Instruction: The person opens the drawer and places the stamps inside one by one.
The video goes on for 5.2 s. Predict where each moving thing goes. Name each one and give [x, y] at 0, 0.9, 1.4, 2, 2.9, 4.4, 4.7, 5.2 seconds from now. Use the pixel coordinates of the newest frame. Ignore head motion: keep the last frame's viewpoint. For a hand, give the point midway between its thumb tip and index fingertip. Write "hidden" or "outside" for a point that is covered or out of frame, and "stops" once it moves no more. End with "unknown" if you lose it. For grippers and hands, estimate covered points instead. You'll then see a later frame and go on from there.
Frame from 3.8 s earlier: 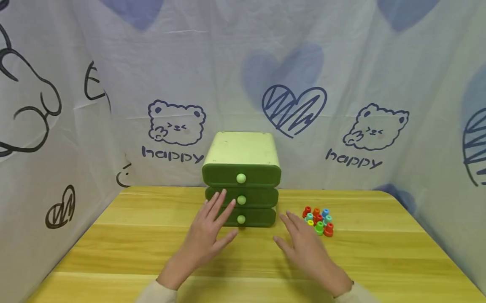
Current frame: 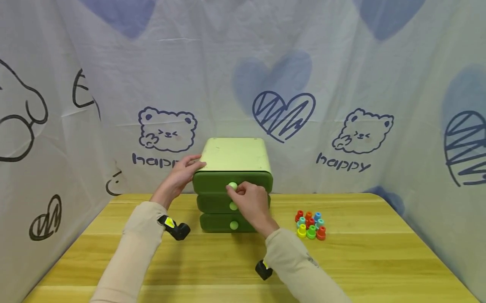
green drawer with round knob: [232, 183] [232, 190] [232, 193] [232, 197] [232, 206] [230, 217] stops
right hand: [230, 189] [230, 197] [230, 200] [230, 204] [229, 215] [246, 252] [268, 250] [301, 224]

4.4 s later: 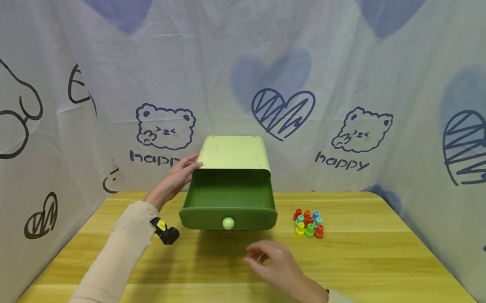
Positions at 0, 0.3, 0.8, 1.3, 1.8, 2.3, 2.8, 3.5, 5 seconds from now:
red stamp: [319, 231] [319, 231] [319, 231] [319, 231] [319, 231] [319, 232] [319, 233] [322, 222] [290, 185]
right hand: [244, 250] [266, 248] [300, 223] [314, 219] [315, 222] [312, 227] [312, 228] [315, 217] [285, 182]

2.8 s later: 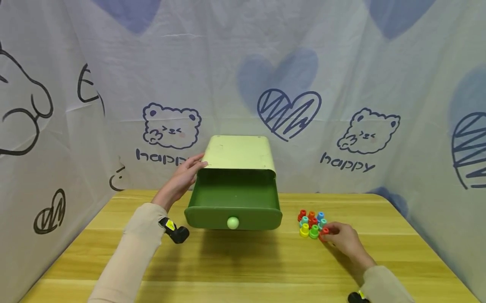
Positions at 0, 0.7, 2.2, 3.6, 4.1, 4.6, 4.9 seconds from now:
red stamp: [324, 234] [327, 223] [295, 186] [254, 189] [241, 196] [236, 197] [233, 198]
right hand: [317, 229] [320, 219] [290, 183] [251, 187] [238, 192] [234, 193] [230, 193]

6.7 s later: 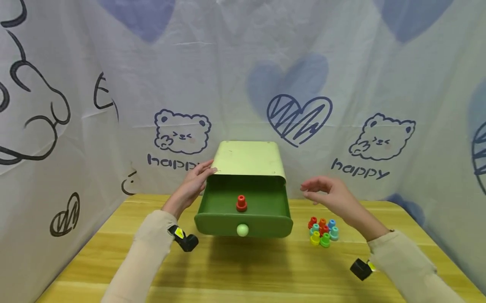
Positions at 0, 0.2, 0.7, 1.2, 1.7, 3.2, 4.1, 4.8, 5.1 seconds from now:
green stamp: [325, 241] [325, 241] [325, 241] [325, 241] [325, 241] [326, 243] [328, 241] [325, 231] [321, 224]
right hand: [298, 189] [306, 196] [318, 210] [320, 221] [322, 227] [318, 239] [321, 233] [317, 223] [313, 217]

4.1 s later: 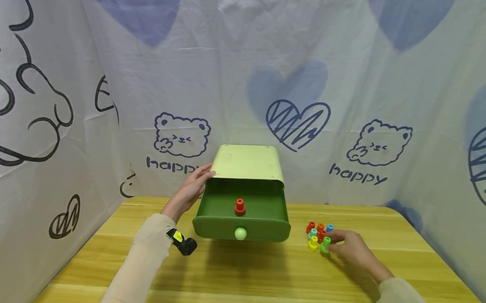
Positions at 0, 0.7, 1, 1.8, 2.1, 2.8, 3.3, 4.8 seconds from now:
green stamp: [325, 245] [322, 235] [319, 228] [311, 211] [309, 199] [292, 188] [275, 193] [251, 208]
right hand: [319, 237] [315, 227] [311, 221] [305, 207] [304, 197] [289, 186] [271, 191] [250, 203]

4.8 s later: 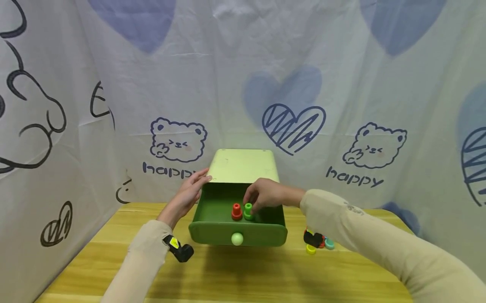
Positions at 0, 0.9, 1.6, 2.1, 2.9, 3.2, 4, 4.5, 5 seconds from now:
right hand: [246, 207] [250, 195] [282, 200] [299, 211] [305, 236] [305, 237] [303, 244] [303, 246] [301, 236]

